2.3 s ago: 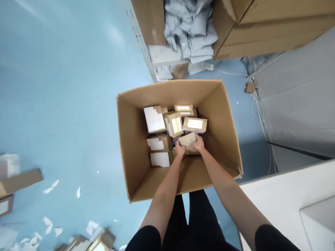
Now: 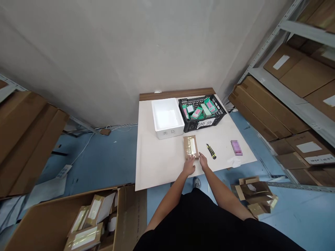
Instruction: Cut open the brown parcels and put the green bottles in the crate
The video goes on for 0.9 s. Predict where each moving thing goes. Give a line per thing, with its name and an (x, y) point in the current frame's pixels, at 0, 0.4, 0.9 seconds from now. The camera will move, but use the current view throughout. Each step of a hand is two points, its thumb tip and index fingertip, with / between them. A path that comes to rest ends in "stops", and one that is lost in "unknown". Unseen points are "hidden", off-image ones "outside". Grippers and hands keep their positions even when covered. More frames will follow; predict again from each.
left hand: (195, 167)/(195, 157) (194, 149)/(193, 142) (192, 160)/(186, 145)
right hand: (198, 155)/(197, 152) (198, 153)/(197, 150) (208, 149)/(208, 146)

